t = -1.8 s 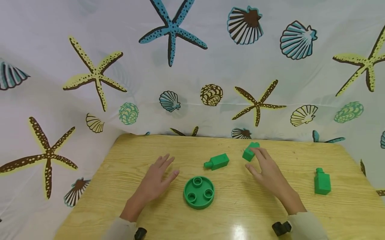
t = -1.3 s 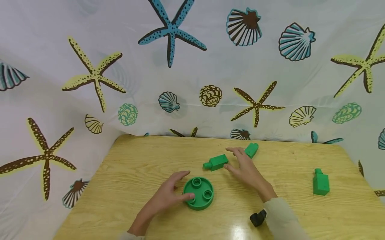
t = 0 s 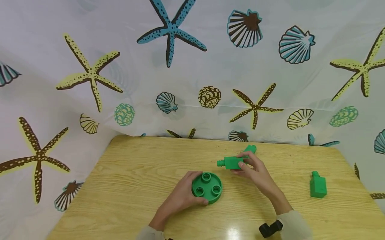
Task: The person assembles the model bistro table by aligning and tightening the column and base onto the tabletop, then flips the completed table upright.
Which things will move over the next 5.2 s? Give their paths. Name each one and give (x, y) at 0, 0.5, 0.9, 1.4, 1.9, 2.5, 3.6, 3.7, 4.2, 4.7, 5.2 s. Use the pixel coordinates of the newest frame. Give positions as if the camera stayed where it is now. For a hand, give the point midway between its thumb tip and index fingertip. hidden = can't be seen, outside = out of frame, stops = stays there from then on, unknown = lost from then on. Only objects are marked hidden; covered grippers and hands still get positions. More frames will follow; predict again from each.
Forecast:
round green tabletop with three sockets: (207, 187) (215, 184) stops
green block-shaped table leg: (232, 163) (238, 171) (235, 176) (230, 181) (227, 184) (225, 184) (221, 181) (221, 180) (225, 179) (227, 181) (227, 184)
left hand: (195, 179) (201, 176) stops
right hand: (223, 156) (226, 162) (223, 166) (217, 172) (215, 173) (217, 175) (211, 171) (210, 171) (215, 168) (218, 170) (215, 174)

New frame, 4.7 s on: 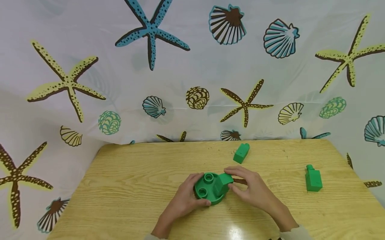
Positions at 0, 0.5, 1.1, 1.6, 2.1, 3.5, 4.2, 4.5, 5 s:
round green tabletop with three sockets: (209, 189) (209, 188) (209, 189) (209, 189) (210, 187) (212, 182) (215, 182) stops
green block-shaped table leg: (222, 183) (222, 186) (223, 187) (223, 186) (223, 185) (207, 184) (203, 180) stops
green block-shaped table leg: (242, 153) (242, 153) (242, 153) (242, 153) (241, 153) (248, 153) (236, 167) (232, 172) (228, 177)
right hand: (212, 173) (209, 177) (209, 178) (213, 170) (227, 149) (235, 146) (224, 158) (219, 162) (214, 168)

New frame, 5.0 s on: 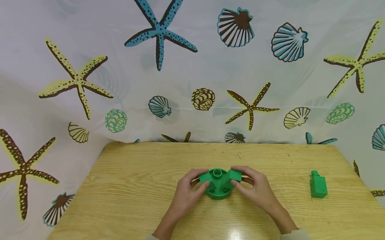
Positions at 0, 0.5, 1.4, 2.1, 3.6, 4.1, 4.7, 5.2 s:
green block-shaped table leg: (232, 179) (231, 180) (229, 182) (224, 183) (230, 178) (231, 181) stops
right hand: (218, 170) (217, 170) (221, 171) (210, 174) (213, 169) (216, 173) (214, 175) (223, 171)

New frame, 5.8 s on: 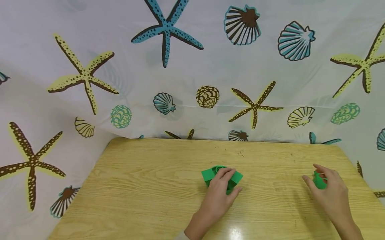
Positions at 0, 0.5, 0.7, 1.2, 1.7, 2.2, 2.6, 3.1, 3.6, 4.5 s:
green block-shaped table leg: (209, 177) (209, 171) (210, 167) (211, 163) (220, 160) stops
green block-shaped table leg: (235, 179) (233, 181) (229, 181) (222, 183) (217, 180) (214, 178) stops
green block-shaped table leg: (319, 181) (321, 184) (316, 183) (301, 167) (283, 153) (272, 157) (259, 162) (250, 167) (242, 171) (236, 176)
left hand: (224, 172) (222, 171) (218, 173) (216, 177) (208, 172) (205, 169) stops
right hand: (287, 165) (299, 176) (297, 175) (283, 162) (267, 149) (258, 150) (246, 154) (236, 157) (228, 162) (223, 167)

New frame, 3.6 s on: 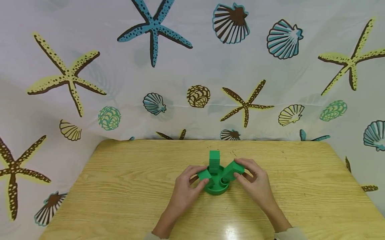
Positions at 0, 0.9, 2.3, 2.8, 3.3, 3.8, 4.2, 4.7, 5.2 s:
green block-shaped table leg: (233, 171) (228, 176) (222, 175) (223, 173) (227, 174) (228, 177) stops
right hand: (221, 162) (215, 168) (213, 171) (211, 169) (213, 168) (216, 171) (213, 170) stops

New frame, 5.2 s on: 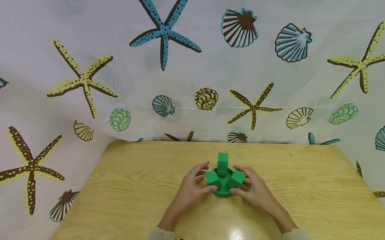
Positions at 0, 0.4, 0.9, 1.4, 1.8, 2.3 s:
round green tabletop with three sockets: (223, 183) (224, 183) (225, 180) (222, 172) stops
green block-shaped table leg: (223, 163) (222, 163) (223, 158) (222, 154) hidden hidden
green block-shaped table leg: (213, 179) (213, 179) (213, 169) (211, 155) (212, 152) (210, 159)
green block-shaped table leg: (236, 179) (236, 180) (236, 170) (234, 157) (234, 151) (237, 159)
left hand: (202, 168) (205, 173) (204, 168) (199, 160) stops
right hand: (218, 172) (217, 175) (218, 171) (219, 167) (221, 164) (222, 163)

